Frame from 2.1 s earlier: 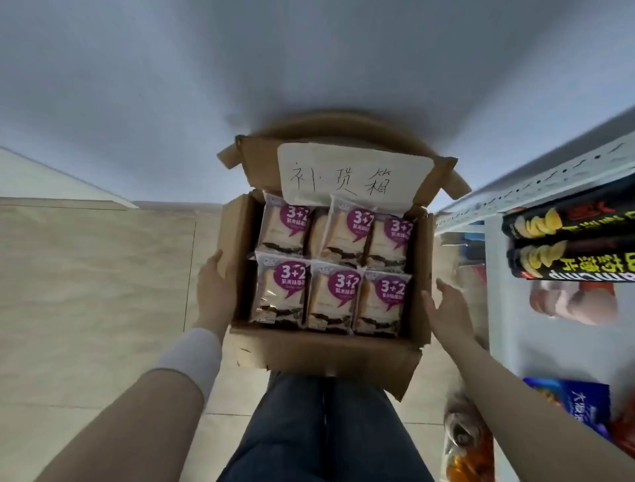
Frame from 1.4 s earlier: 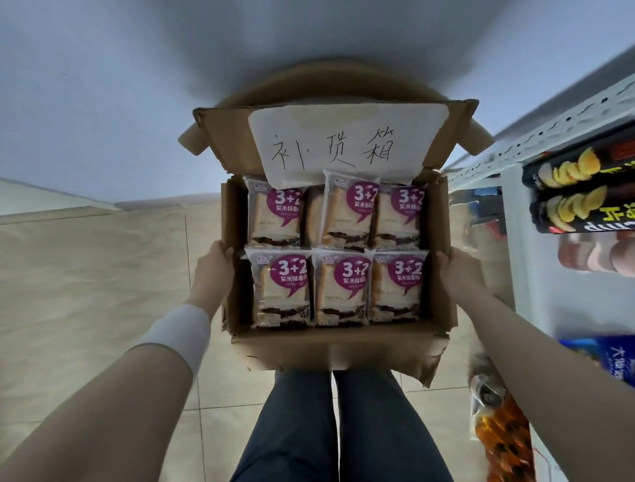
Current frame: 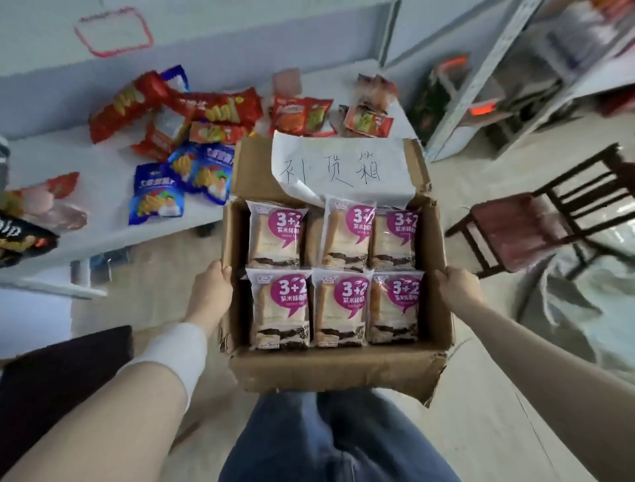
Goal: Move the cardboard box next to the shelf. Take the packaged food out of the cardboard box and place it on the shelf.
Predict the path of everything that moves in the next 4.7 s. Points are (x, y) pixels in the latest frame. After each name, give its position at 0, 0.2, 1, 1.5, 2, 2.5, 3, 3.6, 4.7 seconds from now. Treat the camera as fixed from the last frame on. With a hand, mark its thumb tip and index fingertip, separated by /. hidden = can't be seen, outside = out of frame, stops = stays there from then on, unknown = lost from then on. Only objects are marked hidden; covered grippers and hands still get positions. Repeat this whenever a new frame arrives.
cardboard box with paper label: (335, 275) (415, 249) (599, 202) (566, 211) stops
purple 3+2 bread pack: (276, 236) (276, 236) (276, 236) (276, 236) (276, 236) (545, 188) (559, 156) (591, 24) outside
purple 3+2 bread pack: (340, 308) (340, 308) (340, 308) (340, 308) (340, 308) (548, 215) (568, 209) outside outside
left hand: (225, 266)/(223, 274) (316, 208)/(309, 214) (555, 129)/(543, 135) (539, 156)/(531, 159) (539, 160)/(532, 159) (570, 176)/(560, 164) (583, 147)/(580, 136) outside outside
right hand: (438, 270)/(439, 282) (520, 276)/(515, 290) outside (600, 270)/(589, 275) (589, 263)/(581, 271) (534, 215)/(545, 233) (556, 214)/(556, 227) outside/(629, 136) outside

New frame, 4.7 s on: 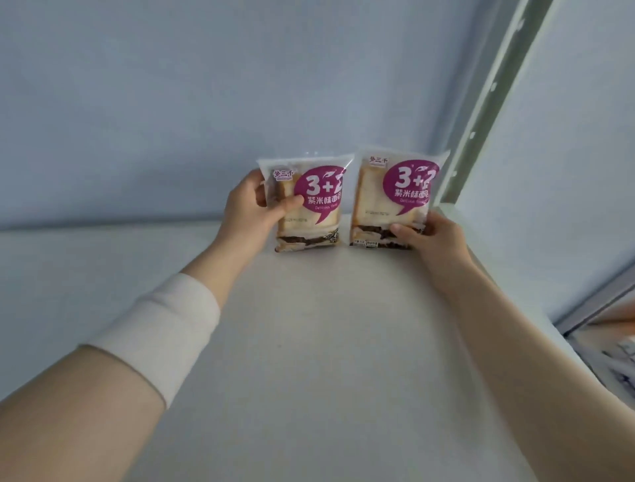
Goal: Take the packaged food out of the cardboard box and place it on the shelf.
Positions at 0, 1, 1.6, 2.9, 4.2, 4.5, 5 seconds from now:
purple 3+2 bread pack: (309, 203) (311, 163) stops
purple 3+2 bread pack: (394, 200) (373, 183) stops
purple 3+2 bread pack: hidden hidden hidden outside outside (267, 316) (311, 202)
purple 3+2 bread pack: hidden hidden hidden outside outside (444, 449) (383, 199)
left hand: (302, 201)/(289, 181) (285, 288)/(283, 235) unknown
right hand: (388, 227)/(396, 220) (389, 303)/(402, 253) unknown

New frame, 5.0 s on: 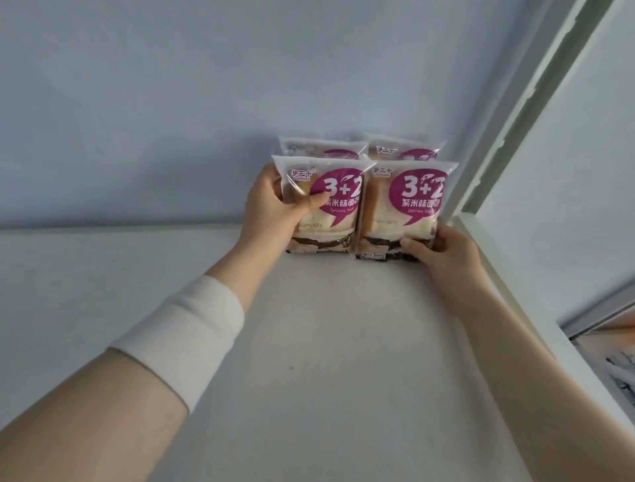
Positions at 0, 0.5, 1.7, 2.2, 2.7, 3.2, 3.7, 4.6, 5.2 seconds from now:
purple 3+2 bread pack: (322, 205) (321, 202) hidden hidden hidden hidden (319, 169) stops
purple 3+2 bread pack: (403, 210) (409, 190) stops
purple 3+2 bread pack: outside outside outside outside outside outside hidden (325, 226) (332, 215)
purple 3+2 bread pack: outside outside outside outside outside outside hidden (408, 234) (414, 245)
left hand: (328, 197)/(302, 175) (328, 199)/(269, 166) outside outside outside outside unknown
right hand: (398, 240)/(406, 229) (404, 263)/(451, 230) unknown

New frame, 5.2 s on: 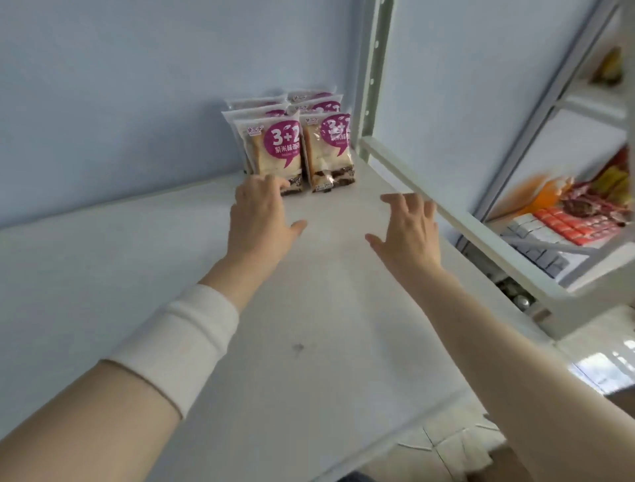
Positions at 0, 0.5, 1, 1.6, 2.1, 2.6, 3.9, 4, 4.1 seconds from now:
toast slice in clear wrapper: hidden hidden outside outside outside outside (304, 448) (178, 343) (129, 272)
toast slice in clear wrapper: hidden hidden outside outside outside outside (529, 473) (399, 356) (313, 272)
left hand: (304, 221)/(280, 183) outside outside outside/(625, 470) outside outside (276, 387)/(241, 366) (160, 313)/(131, 290) (121, 252)/(84, 250)
right hand: (367, 233)/(386, 194) outside outside outside outside outside outside/(512, 454) (407, 378)/(410, 359) (330, 296)/(339, 294)

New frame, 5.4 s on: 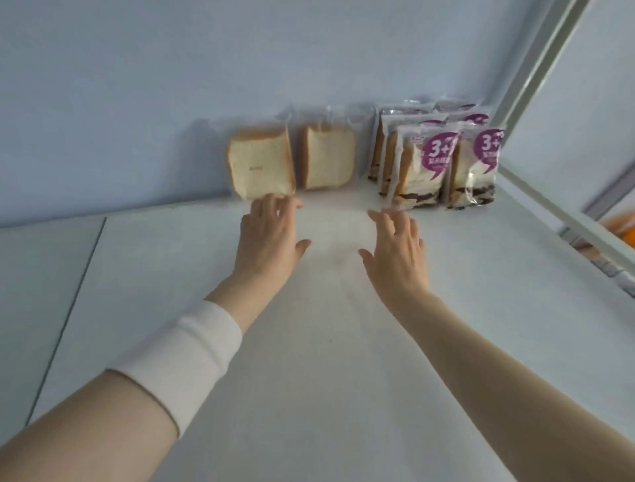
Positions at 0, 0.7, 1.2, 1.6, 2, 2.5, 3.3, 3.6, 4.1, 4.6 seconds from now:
toast slice in clear wrapper: outside outside outside outside outside outside outside (296, 281) (268, 179) (267, 173)
toast slice in clear wrapper: outside outside outside outside outside outside outside (416, 259) (334, 172) (334, 167)
left hand: (307, 238)/(294, 200) outside outside outside outside outside outside (273, 266)/(247, 266) (253, 169)/(235, 162) (253, 171)/(204, 151)
right hand: (362, 246)/(372, 205) outside outside outside outside outside outside (440, 290)/(449, 287) (346, 188)/(356, 182) (350, 200)/(381, 159)

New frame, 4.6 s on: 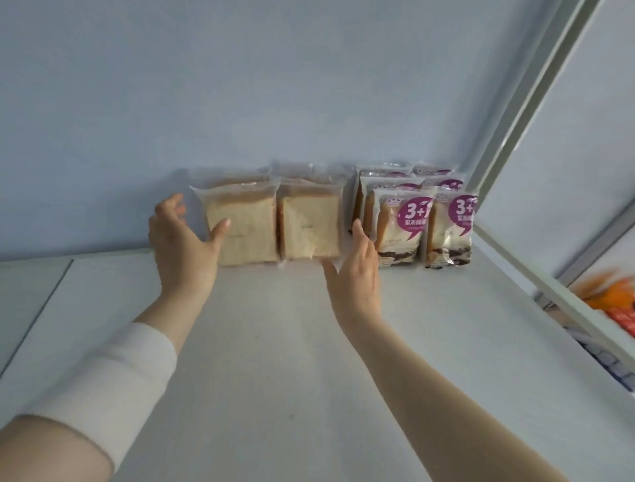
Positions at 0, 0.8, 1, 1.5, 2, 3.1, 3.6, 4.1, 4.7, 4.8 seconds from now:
toast slice in clear wrapper: outside outside outside outside outside outside outside (321, 470) (249, 238) (247, 238)
toast slice in clear wrapper: outside outside outside outside outside outside outside (512, 453) (325, 233) (325, 234)
left hand: (228, 223)/(181, 201) outside outside outside outside outside outside (290, 455)/(281, 431) (234, 229)/(213, 222) (234, 229)/(213, 222)
right hand: (326, 257)/(358, 218) outside outside outside outside outside outside outside (333, 250)/(346, 250) (333, 250)/(349, 244)

